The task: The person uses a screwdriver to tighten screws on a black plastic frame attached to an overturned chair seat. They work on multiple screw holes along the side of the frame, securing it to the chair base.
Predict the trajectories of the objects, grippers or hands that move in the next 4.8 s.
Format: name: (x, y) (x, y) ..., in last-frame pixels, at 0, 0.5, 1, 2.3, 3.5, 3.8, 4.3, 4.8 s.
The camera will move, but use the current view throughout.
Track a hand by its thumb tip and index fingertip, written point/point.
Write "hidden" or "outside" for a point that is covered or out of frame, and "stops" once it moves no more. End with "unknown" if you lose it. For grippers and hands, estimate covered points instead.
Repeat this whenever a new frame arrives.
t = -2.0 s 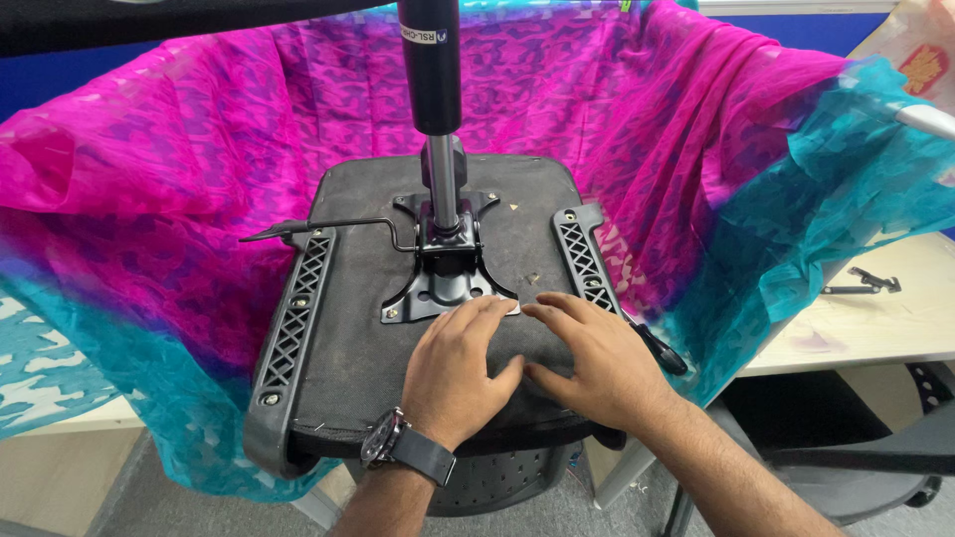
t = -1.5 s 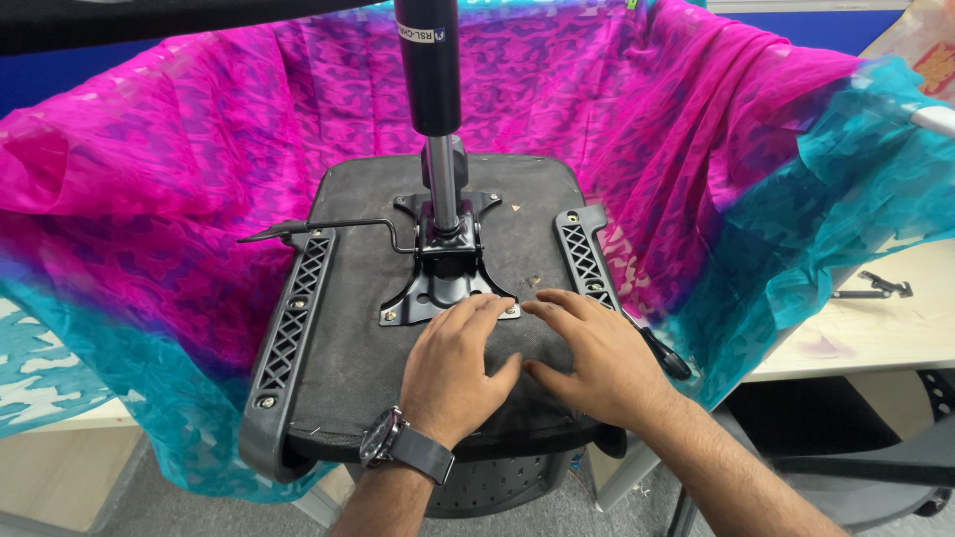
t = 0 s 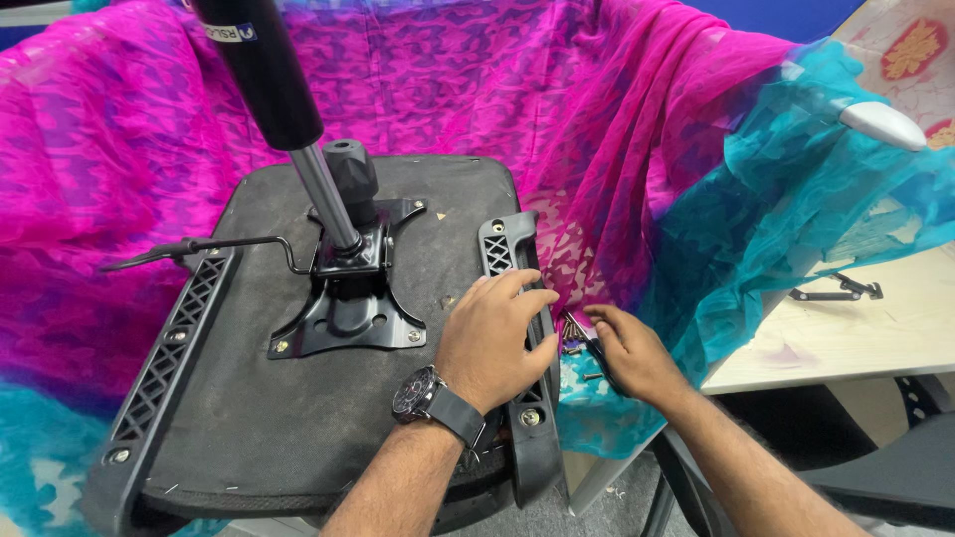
black-handled screwdriver: (595, 346) (600, 345) (596, 343) (601, 513) outside outside (634, 421) (567, 372)
left hand: (554, 334)/(552, 293) (547, 325)/(547, 304) (545, 343)/(543, 311) outside/(498, 507) outside/(519, 465) (543, 502)/(536, 423) (542, 455)/(541, 398) (525, 428)/(530, 402)
right hand: (600, 323)/(591, 308) (609, 383)/(596, 358) (601, 373)/(596, 357) (596, 526)/(591, 518) outside outside/(680, 527) (638, 416)/(719, 349) (569, 374)/(611, 287)

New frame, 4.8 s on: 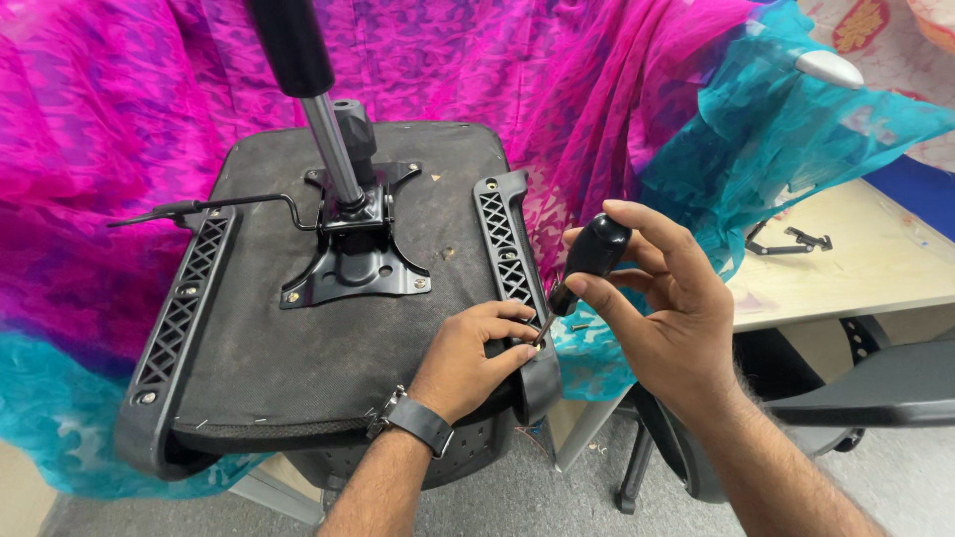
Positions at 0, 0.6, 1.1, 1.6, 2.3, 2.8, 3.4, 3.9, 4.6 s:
black-handled screwdriver: (580, 272) (526, 272) (520, 282) (526, 276) (515, 283) (541, 286) (554, 279) (548, 285) (538, 302)
left hand: (531, 355)/(534, 334) (521, 346)/(522, 340) (507, 348)/(522, 333) (511, 351)/(524, 336) (511, 351)/(520, 338) (517, 380)/(523, 315) (514, 362)/(523, 304) stops
right hand: (578, 284)/(613, 206) (540, 289)/(556, 219) (524, 299)/(536, 233) (525, 294)/(547, 231) (507, 305)/(536, 244) (540, 271)/(586, 249) (576, 255)/(605, 225) (579, 276)/(598, 250) (596, 237)/(594, 256)

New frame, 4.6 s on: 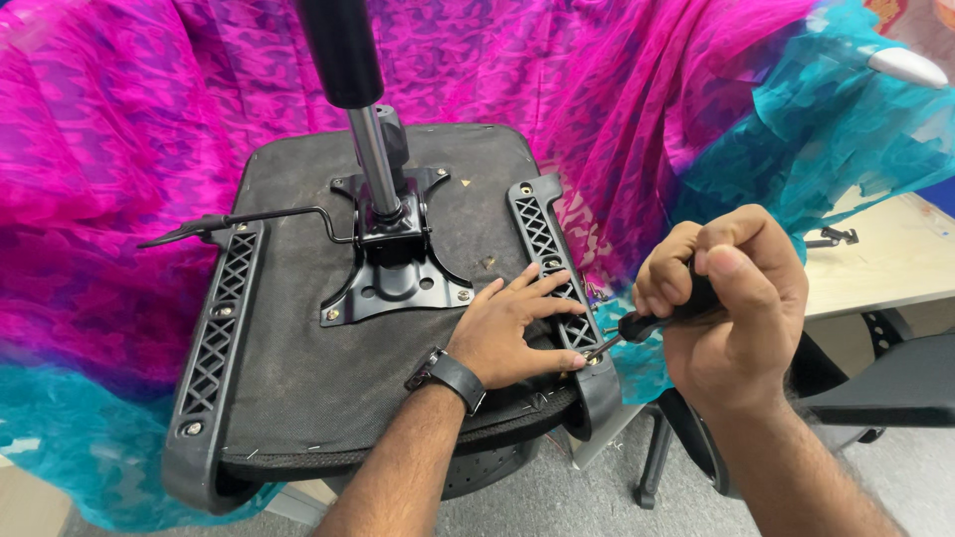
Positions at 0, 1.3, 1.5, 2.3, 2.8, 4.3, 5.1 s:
black-handled screwdriver: (648, 321) (634, 334) (643, 310) (631, 319) (658, 327) (640, 312) (649, 312)
right hand: (717, 252)/(709, 271) (723, 272)/(718, 277) (703, 235)/(696, 261) (684, 263)/(687, 268) (693, 361)/(676, 316) (646, 295)/(675, 263) (698, 305)/(702, 265)

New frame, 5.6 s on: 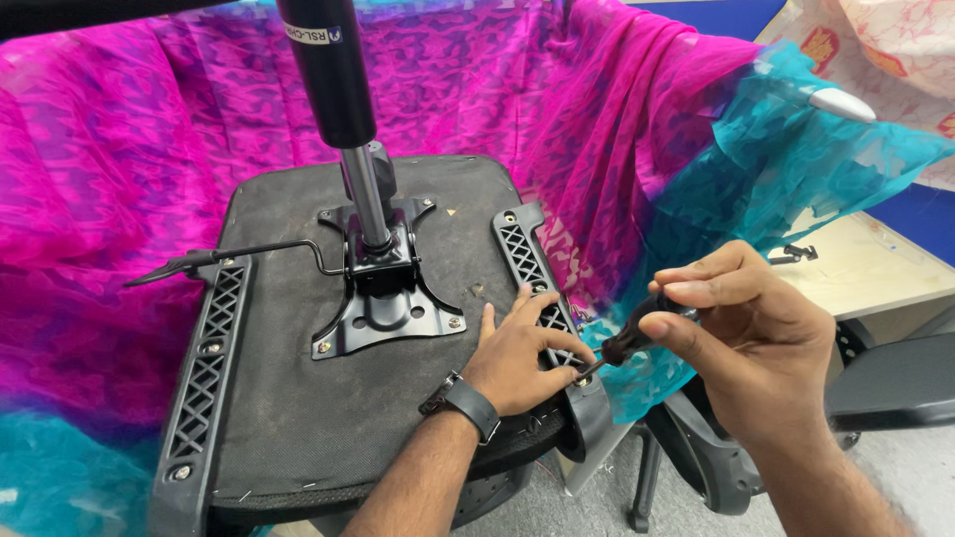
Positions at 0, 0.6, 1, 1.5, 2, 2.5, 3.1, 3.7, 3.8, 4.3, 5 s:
right hand: (656, 324)/(680, 297) (651, 333)/(665, 289) (629, 352)/(664, 306) (636, 348)/(676, 318) (634, 343)/(672, 296) (635, 347)/(674, 305) (632, 339)/(675, 297) (630, 355)/(649, 307) (645, 357)/(642, 313) (650, 352)/(655, 299) (653, 355)/(670, 309)

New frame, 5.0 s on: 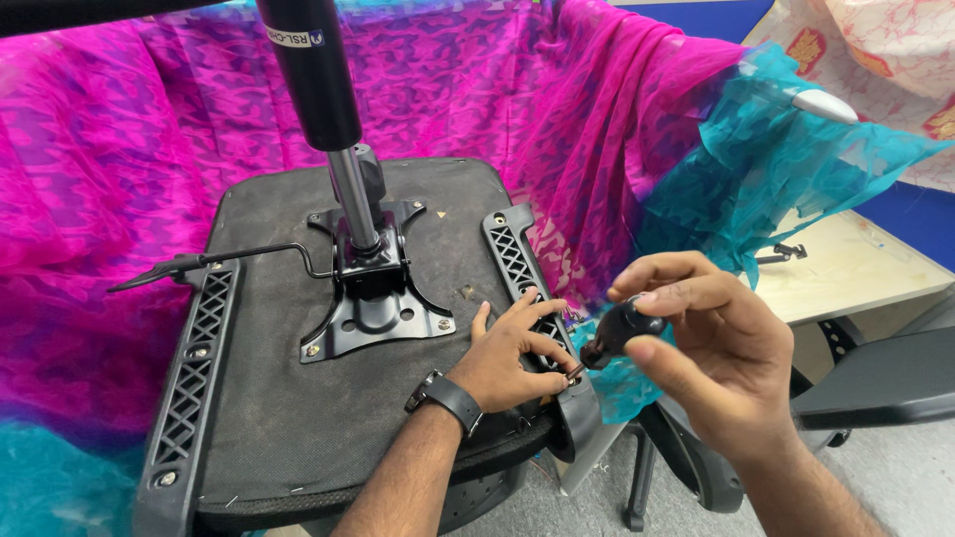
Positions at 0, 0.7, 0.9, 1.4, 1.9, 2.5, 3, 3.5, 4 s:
right hand: (634, 353)/(650, 307) (640, 352)/(644, 309) (622, 368)/(646, 316) (630, 357)/(649, 314) (646, 344)/(643, 318) (621, 376)/(630, 322) (655, 336)/(667, 305) (648, 346)/(652, 302) (634, 338)/(648, 297)

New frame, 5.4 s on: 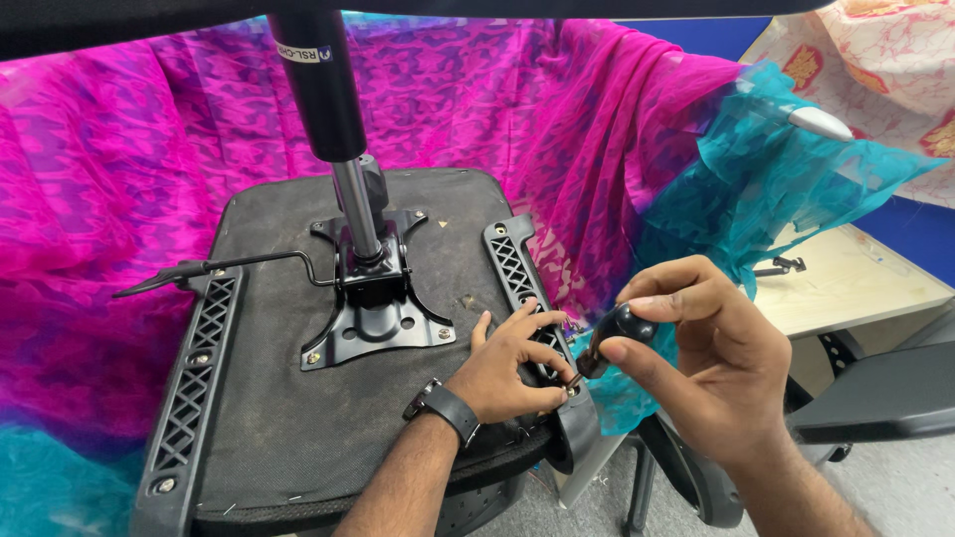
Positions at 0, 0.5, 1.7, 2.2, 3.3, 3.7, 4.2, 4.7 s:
right hand: (610, 350)/(640, 305) (618, 347)/(631, 304) (650, 345)/(648, 318) (634, 360)/(648, 315) (618, 366)/(630, 322) (618, 372)/(640, 327) (622, 372)/(622, 324) (627, 366)/(628, 321)

